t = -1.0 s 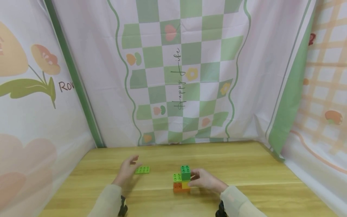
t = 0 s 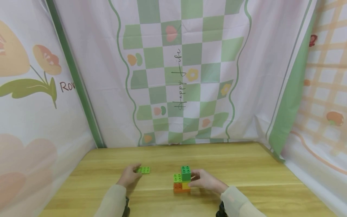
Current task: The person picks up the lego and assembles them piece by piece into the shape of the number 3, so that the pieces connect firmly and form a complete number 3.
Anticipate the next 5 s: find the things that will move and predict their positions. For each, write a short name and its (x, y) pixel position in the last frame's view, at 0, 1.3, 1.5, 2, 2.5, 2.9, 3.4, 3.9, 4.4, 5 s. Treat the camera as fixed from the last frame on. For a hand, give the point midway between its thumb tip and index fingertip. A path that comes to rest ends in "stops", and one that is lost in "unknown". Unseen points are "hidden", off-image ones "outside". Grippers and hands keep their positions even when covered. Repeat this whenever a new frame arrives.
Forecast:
light green flat lego plate: (143, 170) (148, 165) (149, 163) (155, 160) (162, 158) (169, 159) (175, 161) (179, 164) (183, 167) (183, 168)
left hand: (148, 169) (153, 166) (154, 164) (159, 161) (167, 159) (174, 159) (181, 161) (186, 167) (188, 170) (189, 171)

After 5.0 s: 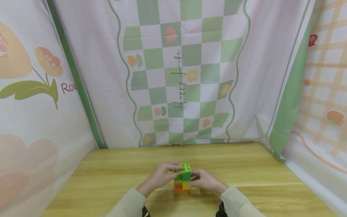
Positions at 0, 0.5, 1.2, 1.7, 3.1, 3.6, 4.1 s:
left hand: (189, 171) (189, 172) (189, 172) (189, 172) (179, 164) (179, 172) (182, 178)

